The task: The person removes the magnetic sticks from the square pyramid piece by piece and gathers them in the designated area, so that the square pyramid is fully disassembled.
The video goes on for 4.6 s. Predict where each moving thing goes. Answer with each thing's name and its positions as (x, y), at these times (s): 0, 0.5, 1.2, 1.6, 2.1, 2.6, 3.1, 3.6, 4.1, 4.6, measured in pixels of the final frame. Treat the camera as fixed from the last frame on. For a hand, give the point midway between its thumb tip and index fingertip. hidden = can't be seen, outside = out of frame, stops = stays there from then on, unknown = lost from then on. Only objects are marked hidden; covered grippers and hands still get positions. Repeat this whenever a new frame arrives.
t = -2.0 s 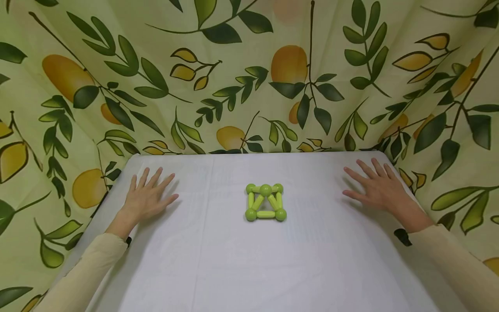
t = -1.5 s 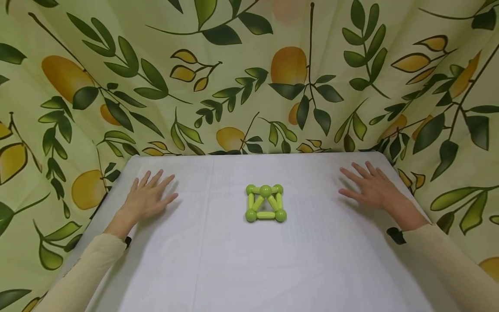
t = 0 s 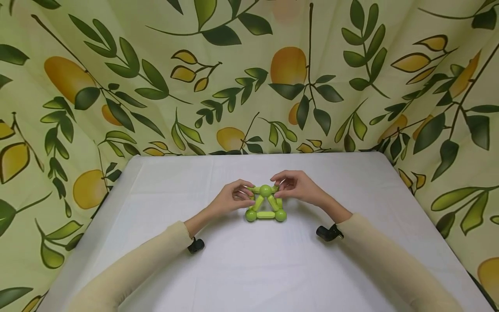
right hand: (276, 190) (269, 192) stops

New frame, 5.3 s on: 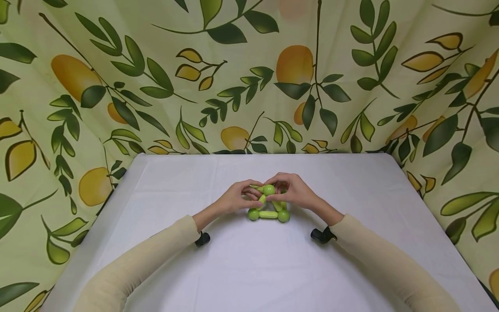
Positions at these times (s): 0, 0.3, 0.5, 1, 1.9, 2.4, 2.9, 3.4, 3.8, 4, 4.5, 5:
green magnetic ball: (269, 190) (269, 190) (269, 190) (270, 190) (270, 190) (272, 186) (292, 177) (325, 177) (338, 179) (344, 176) (346, 175) (348, 176)
right hand: (269, 194) (269, 194) (269, 194) (270, 193) (270, 192) (273, 188) (293, 179) (327, 178) (340, 179) (346, 176) (350, 176) (352, 167)

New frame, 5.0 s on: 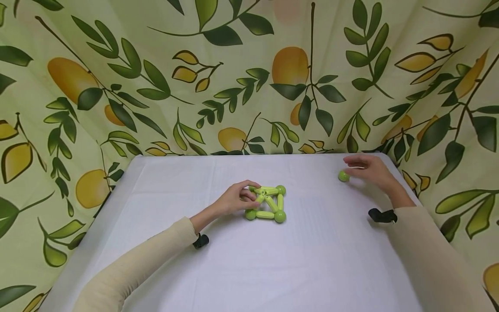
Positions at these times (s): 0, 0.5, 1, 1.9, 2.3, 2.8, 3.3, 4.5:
lime green magnetic stick: (272, 192) (272, 192) (272, 192) (274, 188) (277, 185) (279, 182) (285, 180) (315, 174)
right hand: (348, 167) (303, 179) (278, 192) (277, 192) (280, 189) (281, 187) (286, 186) (317, 178)

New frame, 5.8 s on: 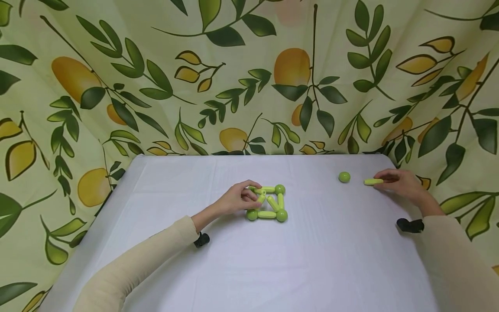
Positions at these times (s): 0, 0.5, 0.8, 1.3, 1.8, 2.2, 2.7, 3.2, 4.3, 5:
lime green magnetic stick: (273, 204) (273, 204) (273, 204) (273, 204) (273, 204) (273, 204) (273, 203) (276, 204) (279, 203) (311, 190)
right hand: (380, 183) (380, 182) (380, 177) (355, 181) (316, 190) (293, 201) (277, 209) (278, 210) (280, 207) (315, 197)

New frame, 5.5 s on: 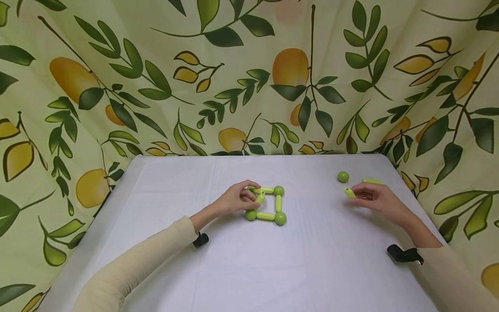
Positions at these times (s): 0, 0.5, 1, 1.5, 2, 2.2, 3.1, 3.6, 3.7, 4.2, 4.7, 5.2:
lime green magnetic stick: (350, 194) (377, 194) stops
left hand: (262, 199) (261, 198) (262, 198) (262, 199) (262, 198) (262, 198) (260, 198) (254, 202) (254, 205) (254, 209) (255, 207) (252, 205)
right hand: (356, 199) (388, 197) (391, 195) (389, 195) (378, 187) (364, 186) (302, 186) (277, 187) (274, 187) (264, 192) stops

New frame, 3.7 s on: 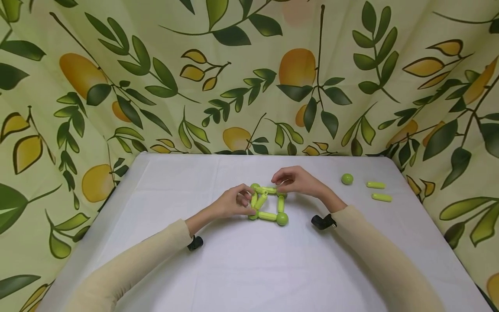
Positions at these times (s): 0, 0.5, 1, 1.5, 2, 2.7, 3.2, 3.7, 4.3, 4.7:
lime green magnetic stick: (260, 190) (263, 190) (264, 189) (264, 187) (265, 183) (268, 181) (268, 180) (270, 179) (289, 171) (326, 177)
right hand: (278, 188) (267, 192) (266, 191) (266, 189) (266, 187) (268, 185) (267, 186) (268, 185) (288, 178) (329, 183)

